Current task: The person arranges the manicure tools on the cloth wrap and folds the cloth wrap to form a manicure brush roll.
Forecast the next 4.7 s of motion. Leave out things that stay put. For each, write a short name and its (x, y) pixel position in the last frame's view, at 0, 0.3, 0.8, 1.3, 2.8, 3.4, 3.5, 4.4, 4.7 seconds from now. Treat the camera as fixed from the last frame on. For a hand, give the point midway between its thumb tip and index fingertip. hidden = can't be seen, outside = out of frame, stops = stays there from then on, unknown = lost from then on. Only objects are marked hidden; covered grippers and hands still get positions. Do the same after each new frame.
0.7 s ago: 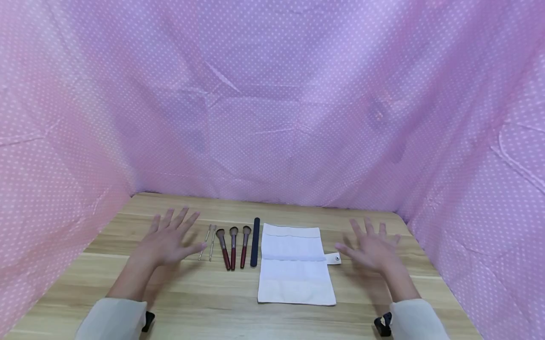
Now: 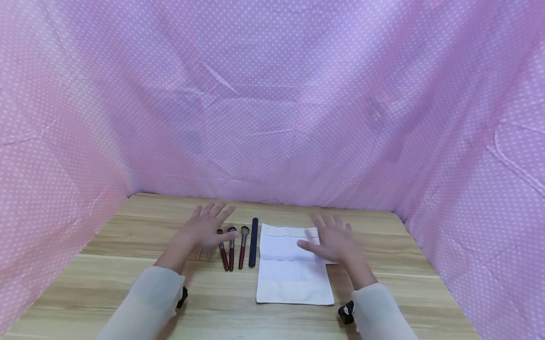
black nail file: (254, 243) (254, 243) (254, 243) (254, 243) (253, 241) (253, 233) (254, 231) (268, 226) (269, 227)
left hand: (232, 221) (247, 221) (255, 223) (256, 225) (255, 223) (252, 208) (253, 207) (265, 203) (267, 206)
right hand: (303, 228) (286, 233) (270, 248) (268, 257) (268, 261) stops

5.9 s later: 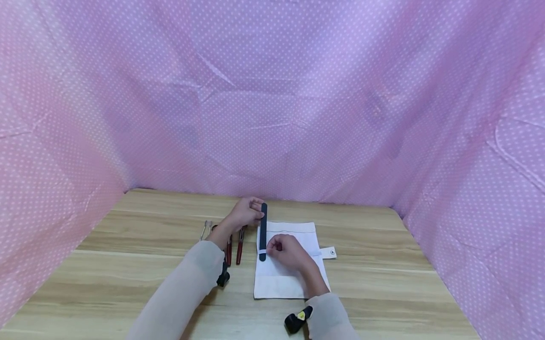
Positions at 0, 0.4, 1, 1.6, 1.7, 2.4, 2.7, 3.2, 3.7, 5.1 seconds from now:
black nail file: (263, 232) (263, 237) (264, 243) (264, 245) (264, 245) (263, 249) stops
left hand: (261, 211) (259, 214) (260, 219) (260, 219) (260, 219) (261, 226) (261, 229) (259, 234) (259, 235) (242, 228)
right hand: (265, 254) (266, 256) (266, 255) (266, 253) (266, 253) (266, 252) (265, 251) (265, 250) (266, 251) (278, 256)

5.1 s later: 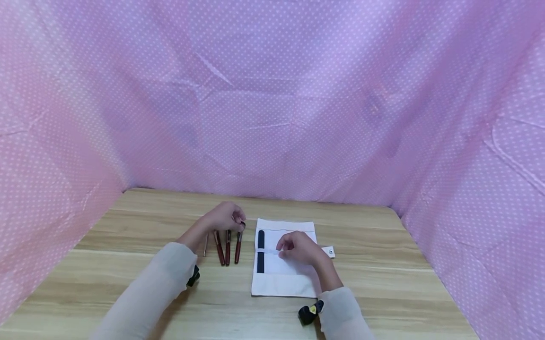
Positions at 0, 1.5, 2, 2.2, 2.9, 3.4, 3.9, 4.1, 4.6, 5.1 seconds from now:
red-handled brush: (238, 243) (248, 230) (262, 220) (266, 220) (273, 230) (274, 234) (273, 241) (273, 245) (274, 253) (275, 255)
left hand: (241, 228) (252, 224) (261, 214) (265, 214) (274, 223) (274, 219) (274, 227) (273, 230) (270, 237) (271, 242)

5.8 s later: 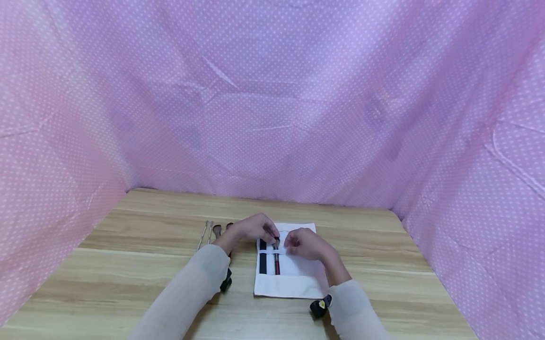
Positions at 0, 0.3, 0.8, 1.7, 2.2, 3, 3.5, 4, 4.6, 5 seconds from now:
red-handled brush: (229, 228) (229, 228) (229, 228) (229, 228) (229, 228) (244, 246) (247, 248) (250, 243) (261, 228) (277, 224)
left hand: (273, 243) (273, 243) (274, 243) (250, 228) (229, 232) (241, 240) (244, 239) (245, 233) (256, 217) (271, 213)

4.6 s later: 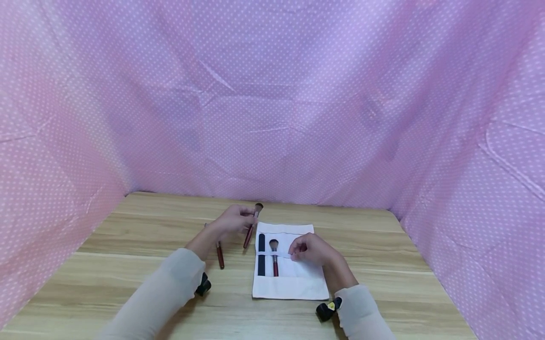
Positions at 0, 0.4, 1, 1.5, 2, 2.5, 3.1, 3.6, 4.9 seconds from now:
red-handled brush: (252, 227) (268, 222) (283, 225) (285, 232) (286, 235) (285, 239) (286, 246) (288, 253) (288, 259)
left hand: (254, 218) (269, 214) (283, 218) (286, 225) (284, 226) (283, 231) (284, 233) (285, 238) (284, 248)

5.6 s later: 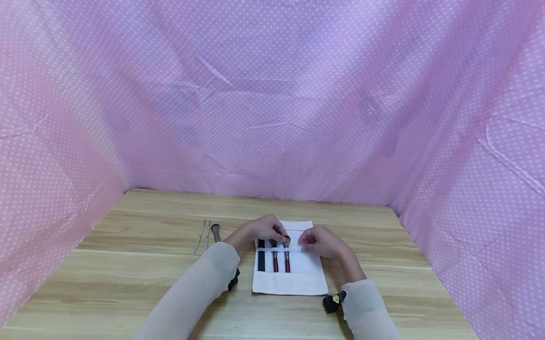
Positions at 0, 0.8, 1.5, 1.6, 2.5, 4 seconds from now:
red-handled brush: (217, 240) (217, 240) (217, 240) (217, 240) (225, 248) (237, 236)
left hand: (284, 243) (271, 221) (232, 225) (227, 227) (219, 243) (241, 234)

